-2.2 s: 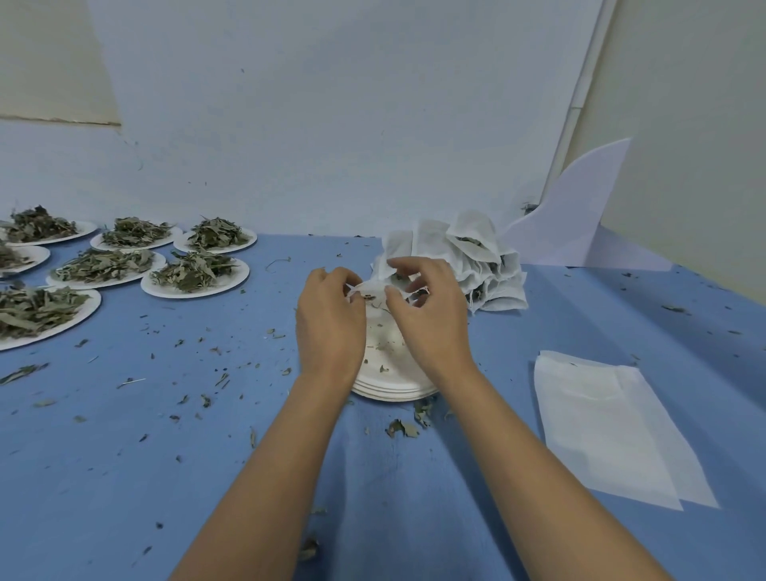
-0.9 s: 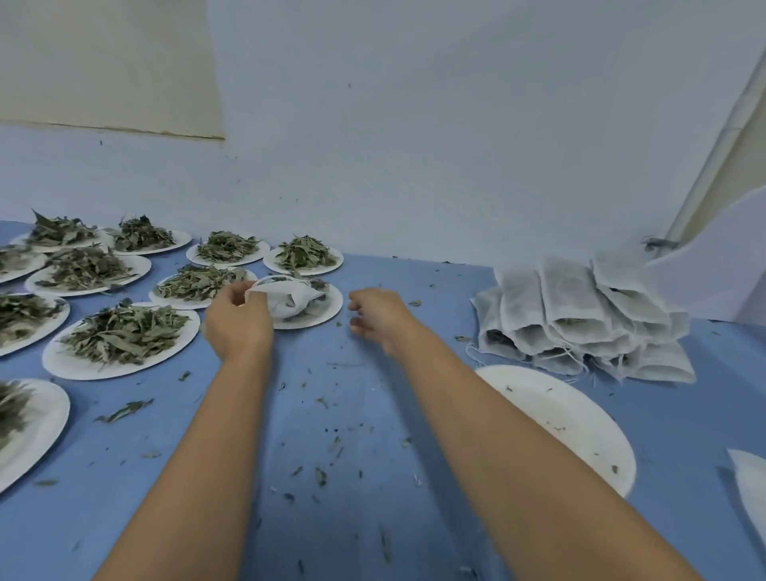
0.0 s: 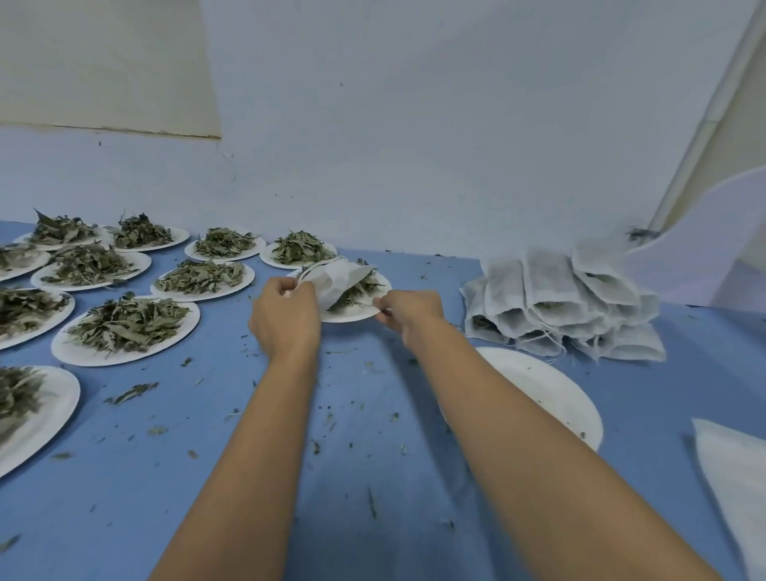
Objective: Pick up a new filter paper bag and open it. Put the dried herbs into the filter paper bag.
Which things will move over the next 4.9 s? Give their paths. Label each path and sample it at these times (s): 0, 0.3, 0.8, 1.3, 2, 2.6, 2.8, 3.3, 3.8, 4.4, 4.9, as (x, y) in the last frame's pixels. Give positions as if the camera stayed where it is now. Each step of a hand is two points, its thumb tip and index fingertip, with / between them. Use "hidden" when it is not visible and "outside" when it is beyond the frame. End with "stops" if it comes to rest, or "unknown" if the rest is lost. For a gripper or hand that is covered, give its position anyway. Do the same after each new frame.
white filter paper bag: (332, 280) (432, 271) (471, 251) (431, 310) (440, 316) (453, 313) (475, 312) (490, 323) (485, 315) (463, 309) (468, 313)
white paper plate: (342, 301) (430, 318) (526, 382) (521, 404) (549, 433) stops
bunch of dried herbs: (356, 290) (438, 310) (537, 370) (534, 398) (510, 393) (508, 394) (502, 385) (509, 379) (500, 377) (494, 400) (501, 403)
left hand: (297, 283)/(297, 279) (381, 255)/(384, 252) (420, 263)/(416, 263) (402, 324)/(398, 317) (409, 323)/(412, 323) (422, 321)/(424, 321) (442, 319)/(448, 321) (456, 331)/(461, 332) (458, 329)/(462, 331) (435, 323)/(442, 324) (438, 324)/(448, 325)
right hand: (374, 308)/(383, 303) (459, 321)/(473, 319) (582, 375)/(584, 360) (588, 375)/(574, 393) (459, 402)/(455, 340) (502, 376)/(471, 361) (494, 379)/(474, 345) (467, 373)/(472, 365) (471, 372)/(486, 333) (485, 361)/(501, 320) (498, 359)/(497, 379)

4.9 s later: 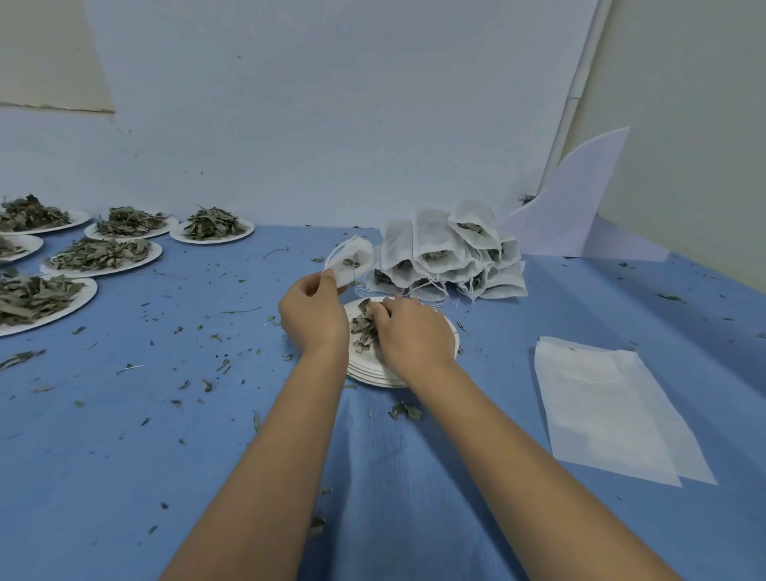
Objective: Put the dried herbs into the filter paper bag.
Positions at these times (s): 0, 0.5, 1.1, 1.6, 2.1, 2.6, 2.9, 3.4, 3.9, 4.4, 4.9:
white filter paper bag: (349, 260) (354, 265) (350, 262) (352, 251) (351, 248) (362, 256) (378, 256) (370, 251) (396, 248) (398, 251) (375, 252)
bunch of dried herbs: (365, 326) (369, 322) (387, 311) (421, 306) (407, 300) (399, 314) (401, 319) (385, 315) (403, 311) (400, 303) (383, 305)
left hand: (324, 272)/(333, 272) (328, 267)/(335, 271) (346, 266)/(345, 263) (384, 288)/(390, 286) (403, 267)/(388, 271) (396, 276)/(363, 283) (401, 283)/(376, 282) (357, 271)/(350, 270) (395, 274)/(389, 266) (408, 299)/(394, 267) (371, 273)/(363, 266)
right hand: (379, 299)/(384, 319) (404, 325)/(376, 318) (384, 301)/(377, 281) (411, 289)/(408, 268) (402, 279)/(403, 266) (408, 272)/(395, 259) (398, 268)/(398, 250) (394, 282)/(390, 283) (420, 276)/(413, 273) (417, 271)/(411, 271) (398, 274)/(398, 278)

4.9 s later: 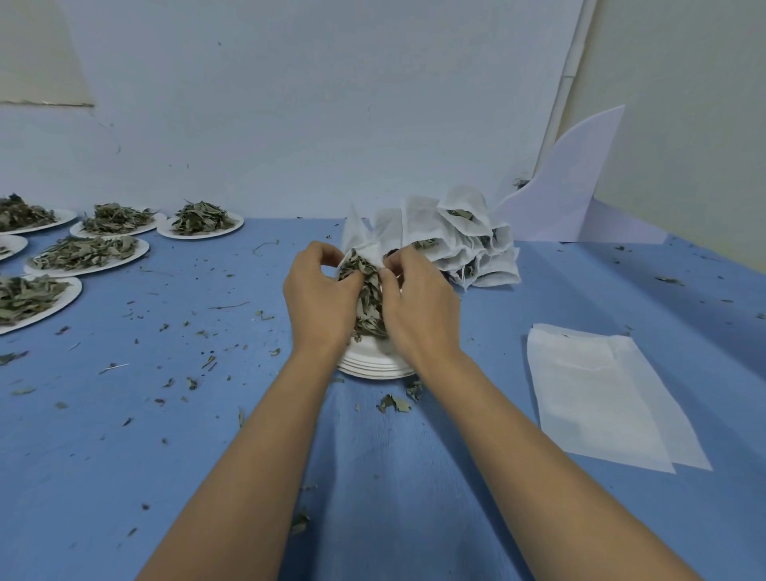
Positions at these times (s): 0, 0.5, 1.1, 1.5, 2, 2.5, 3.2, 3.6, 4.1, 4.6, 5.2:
white filter paper bag: (360, 242) (351, 250) (360, 252) (357, 246) (371, 247) (375, 251) (354, 250) (380, 256) (389, 257) (387, 260) (377, 265)
bunch of dried herbs: (366, 296) (358, 305) (365, 310) (370, 306) (377, 305) (379, 327) stops
left hand: (357, 264)/(348, 257) (334, 273)/(330, 262) (352, 271)/(344, 266) (359, 257)/(347, 260) (373, 260)/(364, 256) (383, 273)/(369, 259) (348, 259)/(339, 270) (385, 287)/(380, 281) (379, 280)/(378, 265) (367, 265)/(382, 246) (359, 256)/(367, 246)
right hand: (384, 264)/(384, 268) (364, 282)/(361, 285) (372, 276)/(367, 279) (383, 264)/(376, 262) (376, 272)/(390, 253) (384, 267)/(390, 264) (363, 282)/(375, 270) (396, 269)/(410, 267) (394, 269)/(405, 278) (386, 262)/(386, 277) (384, 270)/(392, 272)

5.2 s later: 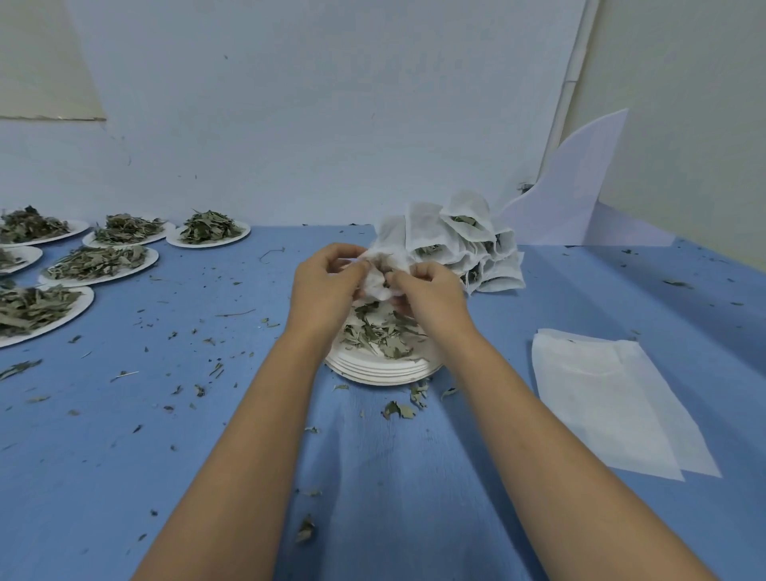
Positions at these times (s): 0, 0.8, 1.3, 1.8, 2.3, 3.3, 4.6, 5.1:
white filter paper bag: (381, 272) (380, 271) (370, 276) (364, 279) (365, 266) (384, 278) (359, 285) (373, 277)
left hand: (363, 264)/(370, 253) (362, 249)/(365, 257) (369, 279)/(360, 252) (336, 278)/(336, 250) (354, 270)/(340, 244) (368, 270)/(367, 266) (325, 263)/(332, 261) (348, 274)/(350, 264)
right hand: (388, 277)/(396, 279) (389, 271)/(390, 279) (390, 262)/(382, 250) (406, 264)/(409, 259) (435, 244)/(447, 248) (399, 267)/(397, 260) (374, 295)/(376, 271) (394, 263)/(388, 286)

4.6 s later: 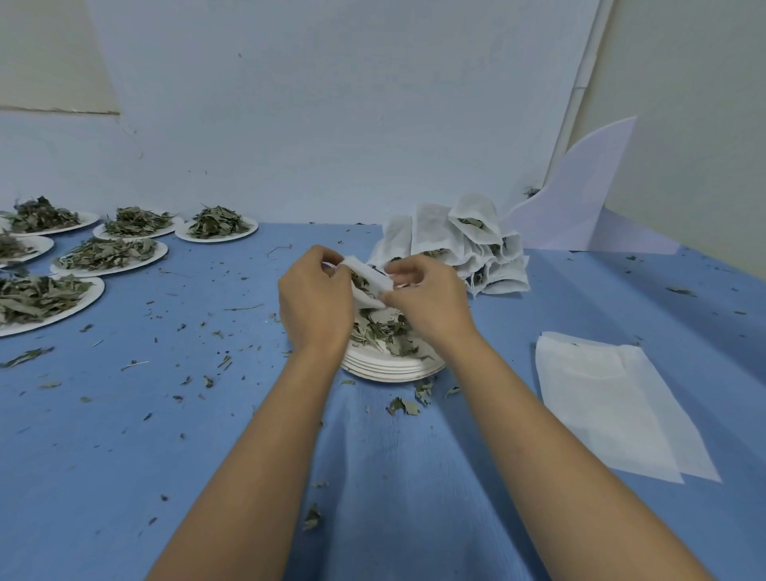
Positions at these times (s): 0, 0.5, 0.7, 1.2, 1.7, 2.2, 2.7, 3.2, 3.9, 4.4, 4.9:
white filter paper bag: (367, 283) (381, 275) (376, 279) (336, 257) (284, 242) (322, 254) (331, 262) (332, 266) (329, 267) (334, 271) (335, 271)
bunch of dried herbs: (385, 333) (385, 333) (385, 333) (385, 333) (379, 320) (395, 324) (380, 311) (374, 316) (380, 314) (387, 328) (397, 328)
left hand: (334, 261)/(341, 258) (356, 271)/(359, 262) (360, 262)/(366, 264) (306, 253)/(310, 247) (255, 247)/(255, 238) (290, 254)/(297, 245) (298, 261)/(304, 253) (300, 263)/(306, 255) (300, 266)/(306, 257) (306, 268)/(311, 260) (306, 271)/(312, 262)
right hand: (381, 293)/(384, 270) (402, 262)/(396, 285) (391, 273)/(386, 264) (370, 279)/(385, 250) (370, 315)/(369, 314) (396, 261)/(390, 264) (357, 309)/(394, 308) (384, 314)/(384, 314) (356, 309)/(362, 314) (360, 323)/(367, 331) (390, 288)/(383, 296)

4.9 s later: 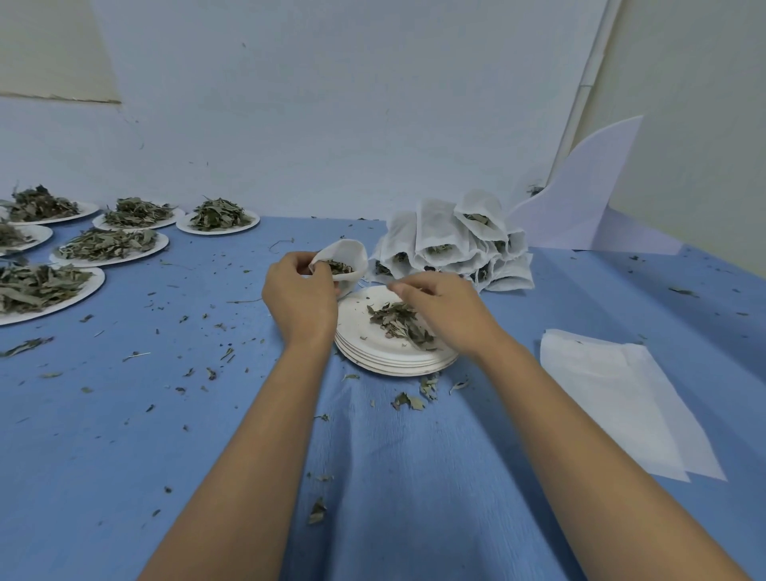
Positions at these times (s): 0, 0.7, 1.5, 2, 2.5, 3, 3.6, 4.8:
white filter paper bag: (340, 265) (342, 267) (354, 266) (374, 263) (378, 262) (381, 275) (378, 271) (343, 258)
bunch of dried herbs: (402, 323) (390, 329) (384, 323) (400, 294) (412, 291) (396, 272) (380, 280) (345, 255)
left hand: (311, 264)/(316, 255) (312, 265)/(317, 257) (325, 260)/(329, 254) (377, 260)/(382, 260) (422, 304)/(410, 274) (396, 285)/(382, 274) (367, 267)/(361, 268) (332, 253)/(316, 252)
right hand: (396, 283)/(389, 291) (403, 325)/(367, 311) (395, 311)/(375, 307) (400, 287)/(393, 272) (423, 291)/(415, 294) (408, 292)/(379, 288) (391, 269)/(399, 279) (412, 282)/(411, 283)

